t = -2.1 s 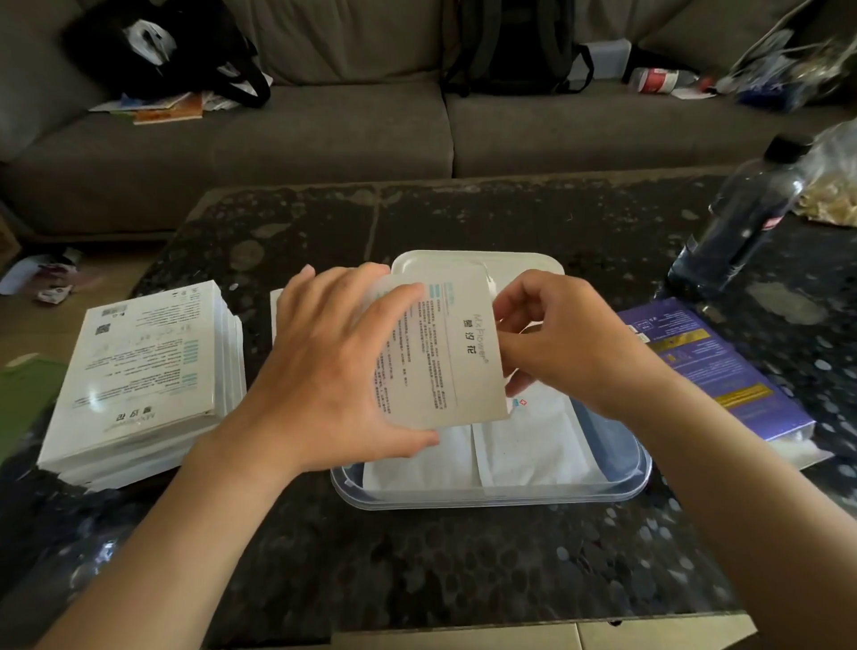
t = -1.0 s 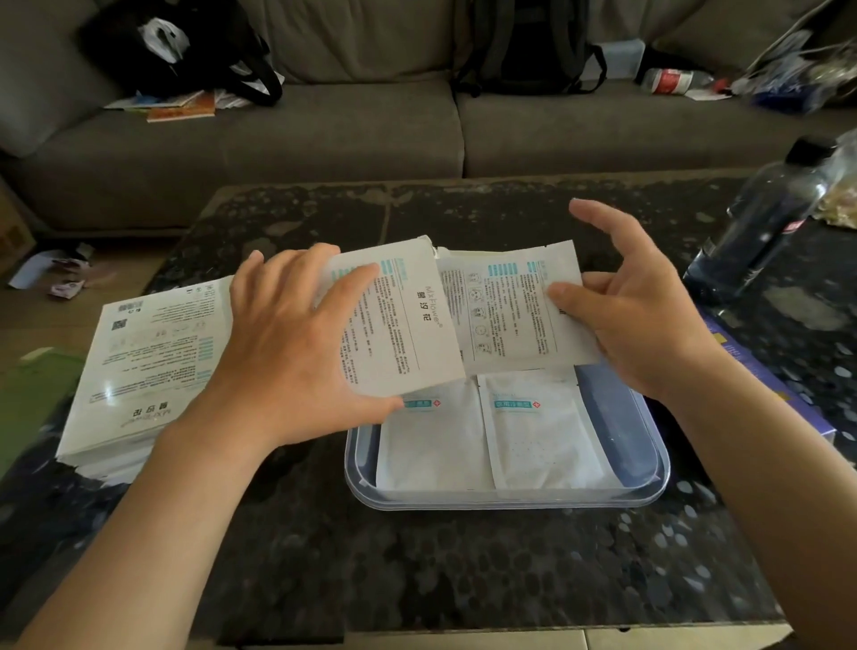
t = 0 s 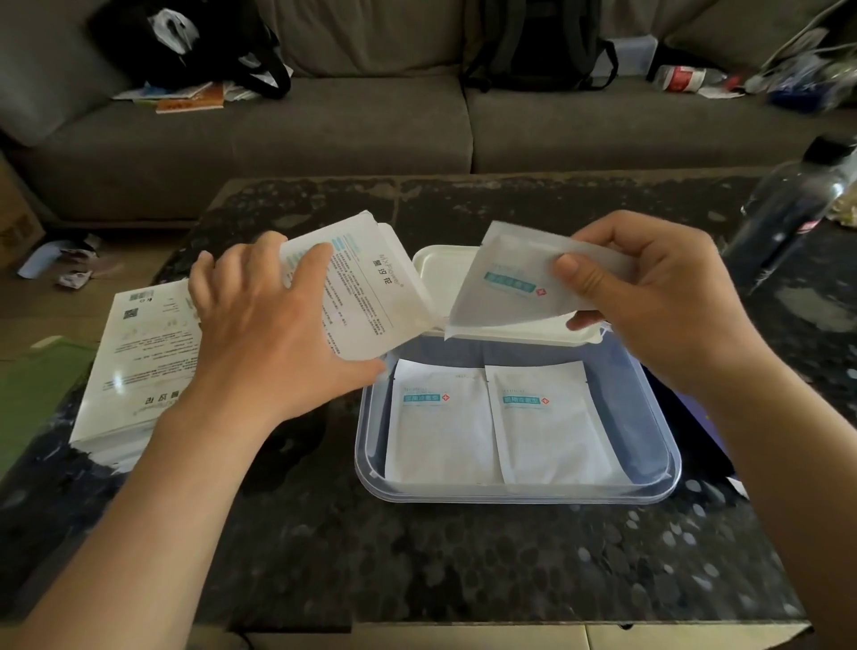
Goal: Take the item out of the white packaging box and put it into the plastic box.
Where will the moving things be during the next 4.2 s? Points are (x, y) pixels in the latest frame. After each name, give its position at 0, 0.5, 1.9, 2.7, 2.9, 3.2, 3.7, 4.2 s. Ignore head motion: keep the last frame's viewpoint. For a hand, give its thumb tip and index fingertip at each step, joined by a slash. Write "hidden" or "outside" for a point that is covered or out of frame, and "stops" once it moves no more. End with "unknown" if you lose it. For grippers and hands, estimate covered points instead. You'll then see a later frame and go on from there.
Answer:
white printed cardboard box: (328, 303) (311, 284) (349, 298) (432, 353) (439, 356) (423, 348) (375, 324) (353, 307)
white sachet with teal label: (533, 279) (464, 399) (436, 426) (443, 430) stops
white sachet with teal label: hidden hidden hidden hidden hidden (550, 356) (562, 310) (584, 322)
left hand: (386, 366)/(324, 253) (377, 348)/(298, 241) (406, 371)/(343, 250) (476, 439)/(456, 292) (483, 439)/(464, 296) (466, 430)/(445, 294) (424, 403)/(392, 269) (406, 384)/(359, 258)
right hand: (557, 264)/(556, 262) (484, 338)/(486, 333) (433, 470)/(411, 386) (497, 362)/(517, 322) (497, 342)/(506, 312) (507, 337)/(503, 316) (582, 293)/(595, 246) (650, 305)/(616, 304)

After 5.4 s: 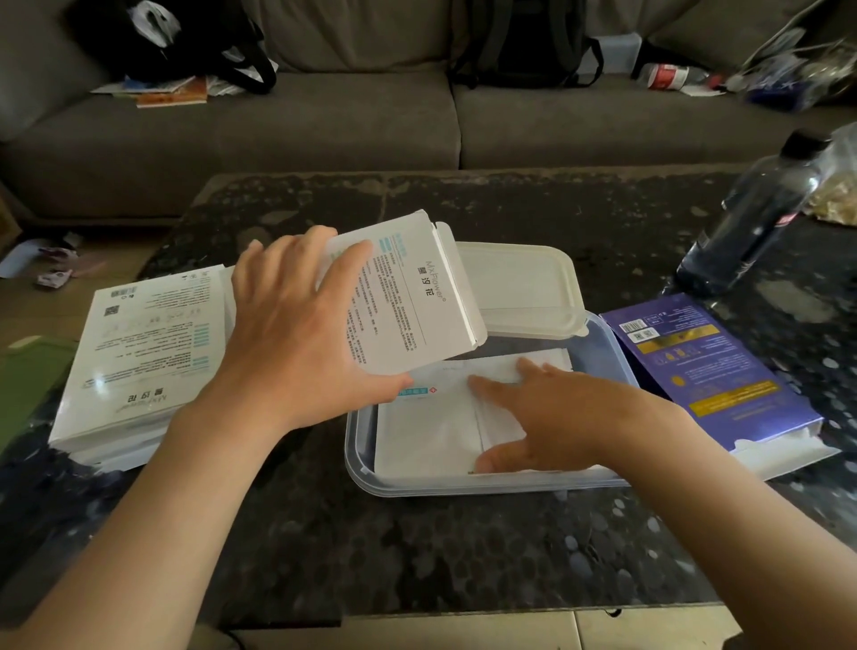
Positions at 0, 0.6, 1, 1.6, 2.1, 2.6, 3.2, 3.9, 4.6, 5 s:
white printed cardboard box: (358, 303) (368, 314) (366, 313) (423, 340) (434, 346) (422, 330) (604, 297) (698, 352) (709, 347) (709, 347)
white sachet with teal label: (533, 409) (541, 413) (542, 411) (545, 426) stops
left hand: (412, 383)/(367, 252) (418, 391)/(381, 264) (418, 393)/(380, 262) (477, 426)/(449, 282) (480, 430)/(458, 285) (463, 428)/(438, 268) (533, 396)/(490, 258) (513, 427)/(493, 377) (419, 352)/(424, 307) (219, 355)/(125, 300)
right hand: (475, 463)/(469, 371) (493, 468)/(487, 361) (481, 464)/(474, 364) (487, 336)/(503, 286) (486, 342)/(479, 290) (542, 296)/(530, 274) (702, 324)/(702, 316) (767, 398)/(785, 413) (534, 269)/(539, 296) (229, 317)/(237, 318)

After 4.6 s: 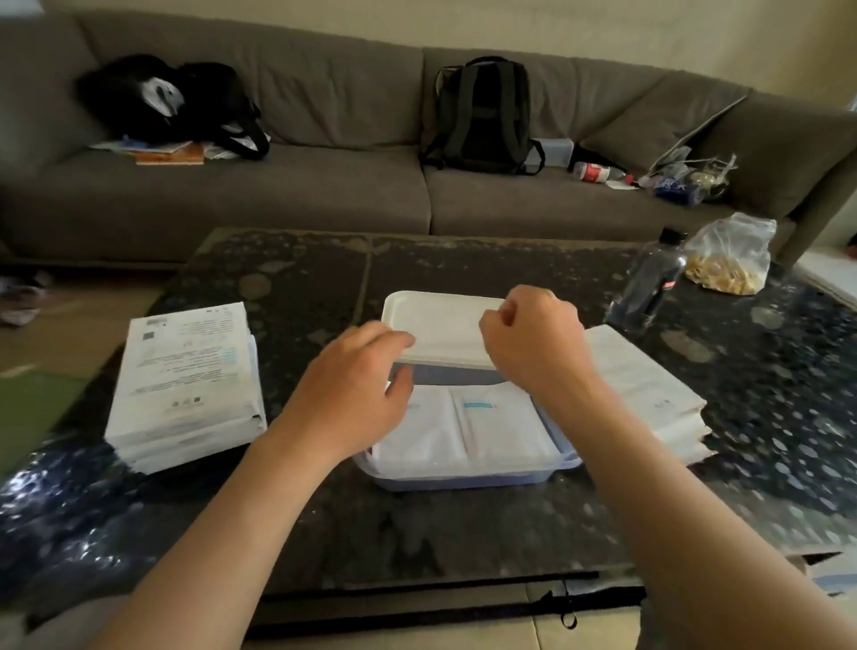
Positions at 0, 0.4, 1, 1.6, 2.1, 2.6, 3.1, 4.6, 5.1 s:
white printed cardboard box: (182, 367) (182, 367) (195, 365) (300, 295) (409, 311) (413, 319) (407, 304) (370, 312) (392, 314)
left hand: (413, 365)/(415, 334) (255, 367)/(174, 325) (157, 366)/(161, 359) (255, 284)/(255, 268) (438, 337)/(423, 292) (446, 356)/(422, 301) (446, 356)/(431, 293) (397, 328)/(383, 292) (409, 334)/(404, 291)
right hand: (492, 309)/(496, 328) (267, 337)/(271, 339) (265, 369)/(268, 381) (384, 293)/(371, 284) (476, 313)/(485, 300) (460, 348)/(478, 318) (458, 347)/(463, 356) (489, 328)/(478, 347) (460, 349)/(443, 344)

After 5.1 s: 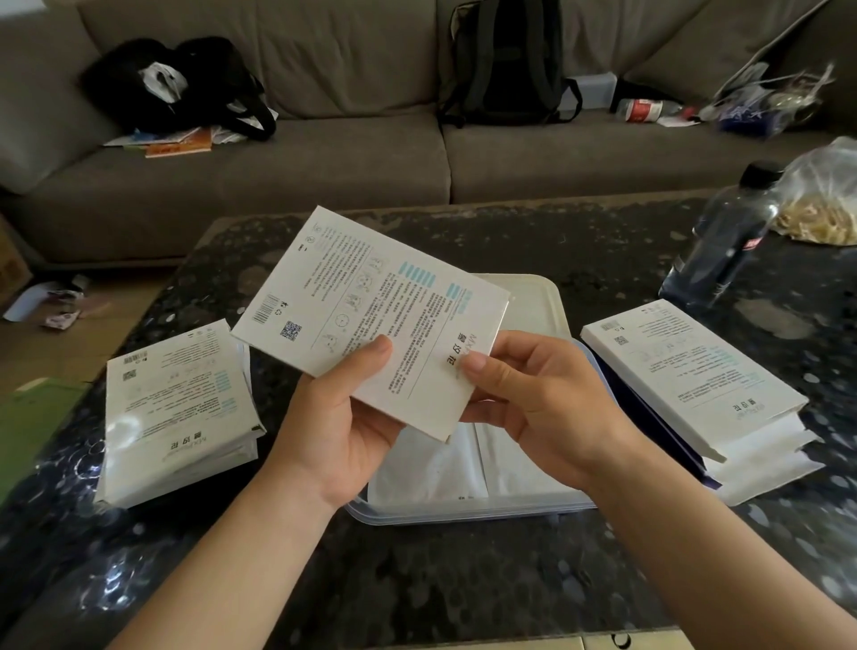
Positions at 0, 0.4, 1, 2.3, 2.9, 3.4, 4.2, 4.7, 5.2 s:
white printed cardboard box: (375, 319) (373, 328) (395, 331) (343, 312) (372, 317) (390, 320) (363, 315) (372, 323) (351, 314)
left hand: (396, 347)/(389, 288) (368, 334)/(376, 297) (400, 345)/(413, 304) (354, 318)/(351, 291) (391, 331)/(393, 293) (414, 353)/(414, 300) (396, 344)/(393, 290) (422, 365)/(415, 299) (415, 365)/(401, 299)
right hand: (468, 359)/(448, 351) (472, 371)/(456, 333) (469, 359)/(450, 352) (419, 396)/(418, 358) (487, 330)/(484, 306) (501, 343)/(487, 356) (503, 338)/(488, 337) (472, 340)/(474, 358) (489, 338)/(480, 332)

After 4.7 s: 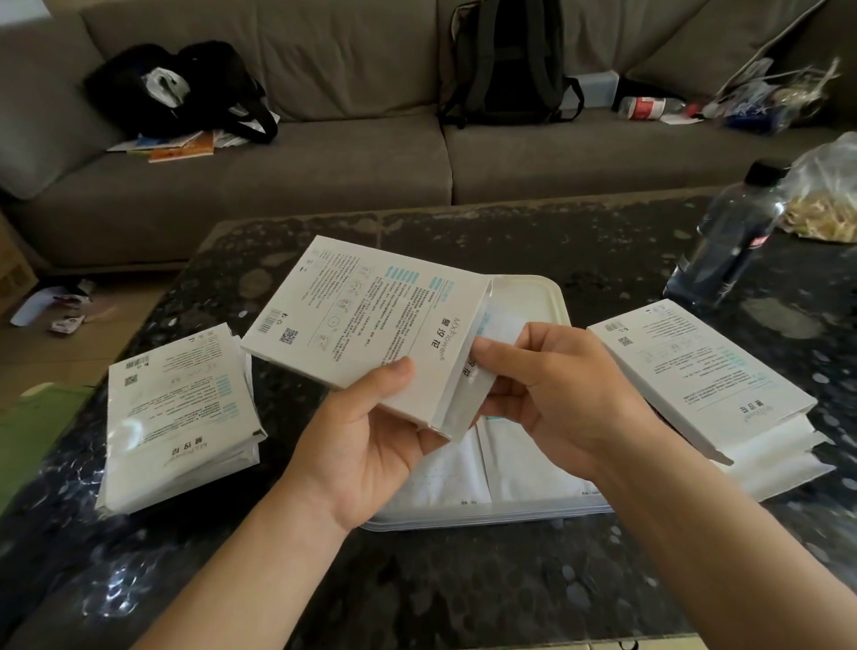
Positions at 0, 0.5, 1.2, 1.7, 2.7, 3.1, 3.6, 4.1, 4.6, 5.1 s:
white printed cardboard box: (371, 327) (350, 318) (337, 289) (324, 295) (293, 312) (286, 325) (285, 318) (297, 316) (314, 324) (342, 339)
white sachet with teal label: (482, 369) (485, 365) (471, 297) (433, 203) (468, 166) (490, 268) (455, 381) (430, 440) (425, 448) (419, 454)
left hand: (422, 369)/(415, 302) (415, 369)/(401, 301) (405, 341)/(403, 289) (412, 392)/(236, 173) (376, 384)/(314, 232) (355, 389)/(309, 245) (350, 387)/(303, 238) (359, 396)/(319, 242) (371, 401)/(337, 251) (393, 418)/(369, 268)
right hand: (473, 343)/(475, 361) (490, 341)/(481, 334) (434, 270)/(449, 263) (410, 213)/(422, 193) (509, 76)/(487, 41) (565, 210)/(528, 211) (472, 321)/(474, 330) (436, 427)/(430, 354) (401, 497)/(392, 415) (397, 500)/(399, 417)

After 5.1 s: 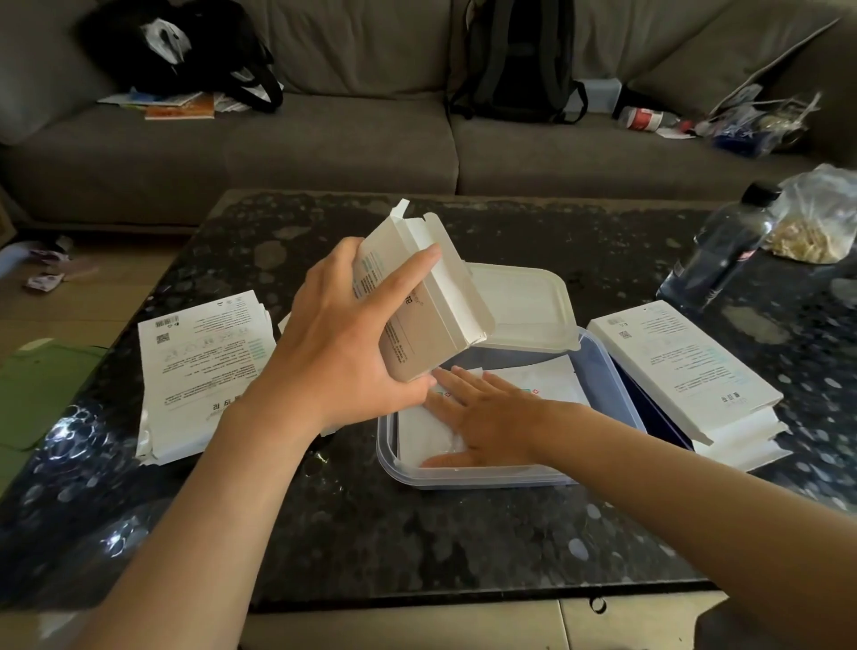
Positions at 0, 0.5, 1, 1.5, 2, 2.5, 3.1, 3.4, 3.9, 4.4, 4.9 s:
white printed cardboard box: (394, 311) (415, 326) (412, 341) (409, 340) (412, 341) (405, 340) (390, 337) (389, 336) (383, 332) (375, 332) (388, 335)
white sachet with teal label: (449, 421) (464, 431) stops
white sachet with teal label: hidden hidden hidden hidden hidden hidden (499, 304) (498, 298) (524, 279) (619, 303) (580, 359)
left hand: (433, 386)/(425, 248) (453, 406)/(431, 229) (469, 420)/(459, 273) (469, 419)/(458, 273) (471, 421)/(464, 276) (465, 413)/(454, 275) (446, 403)/(470, 288) (444, 400)/(462, 293) (442, 393)/(451, 280) (431, 391)/(437, 276) (442, 396)/(447, 282)
right hand: (429, 460)/(419, 390) (509, 300)/(514, 294) (496, 332)/(512, 329) (478, 331)/(498, 324) (472, 356)/(491, 312) (476, 340)/(459, 325) (503, 287)/(497, 304) (501, 298)/(505, 267) (585, 320)/(545, 276) (577, 258)/(572, 262) (553, 294)/(555, 279)

